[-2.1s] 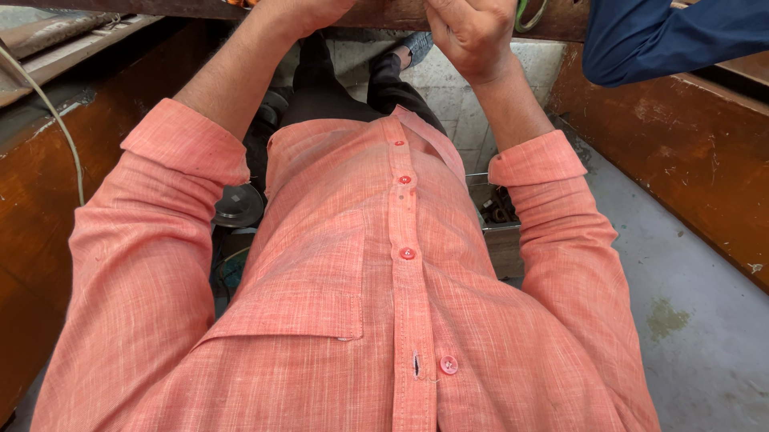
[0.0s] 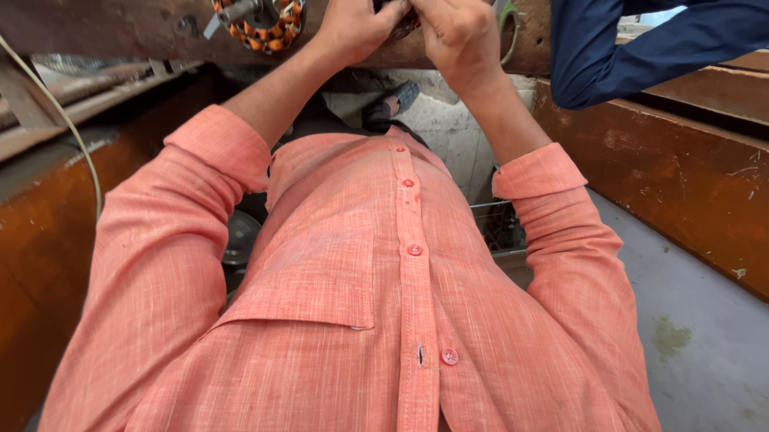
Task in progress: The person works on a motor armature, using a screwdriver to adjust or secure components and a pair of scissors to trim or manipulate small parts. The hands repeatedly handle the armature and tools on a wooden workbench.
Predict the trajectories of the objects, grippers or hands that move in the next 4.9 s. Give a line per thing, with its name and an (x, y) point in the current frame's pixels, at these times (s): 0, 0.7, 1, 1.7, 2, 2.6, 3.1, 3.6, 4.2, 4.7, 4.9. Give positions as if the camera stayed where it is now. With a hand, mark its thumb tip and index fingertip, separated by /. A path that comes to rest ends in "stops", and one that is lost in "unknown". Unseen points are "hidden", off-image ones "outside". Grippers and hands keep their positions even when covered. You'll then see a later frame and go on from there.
dark motor armature with copper windings and shaft: (404, 17) (418, 13) outside (425, 20) (431, 16) (434, 29) (427, 24) (439, 32) (419, 37) (412, 36) (415, 26)
left hand: (406, 1)/outside outside (419, 14)/outside (430, 18)/outside (432, 18)/outside (433, 43)/(450, 9) (434, 41)/(451, 8) (429, 49)/(445, 21) (414, 55)/(426, 25) (391, 52)/(417, 25) (393, 38)/(414, 7)
right hand: (423, 9)/outside (446, 12)/(445, 4) (447, 11)/(453, 5) (445, 3)/outside (454, 3)/outside (440, 44)/(462, 4) (441, 39)/(461, 1) (451, 42)/(465, 17) (431, 50)/(448, 19) (417, 46)/(431, 20) (423, 35)/(432, 3)

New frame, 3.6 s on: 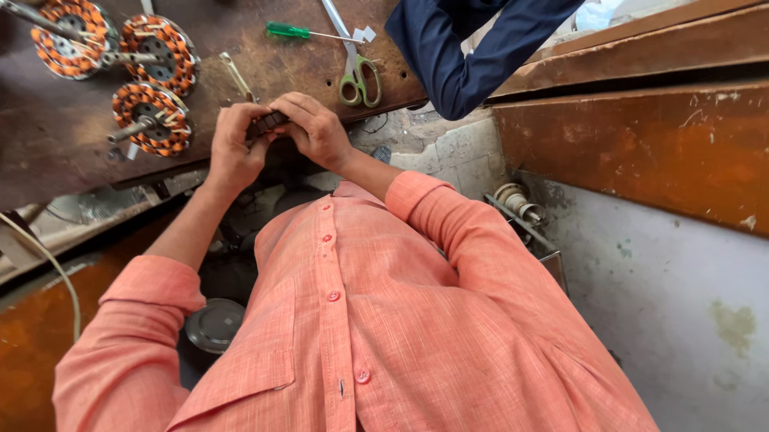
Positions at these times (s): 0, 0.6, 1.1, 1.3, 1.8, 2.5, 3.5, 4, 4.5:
dark motor armature with copper windings and shaft: (268, 122) (257, 131) (253, 132) (251, 123) (231, 104) (238, 105) (247, 101) stops
left hand: (272, 136)/(266, 114) (264, 144)/(256, 121) (246, 148)/(248, 124) (242, 137)/(238, 112) (242, 108)/(228, 84) (247, 108)/(233, 83) (245, 94)/(234, 75) (246, 97)/(236, 80) (250, 101)/(241, 83)
right hand: (285, 125)/(279, 105) (275, 136)/(269, 111) (264, 136)/(259, 116) (264, 127)/(254, 104) (243, 100)/(239, 90) (247, 98)/(241, 91) (252, 92)/(244, 71) (254, 97)/(242, 71) (259, 96)/(244, 77)

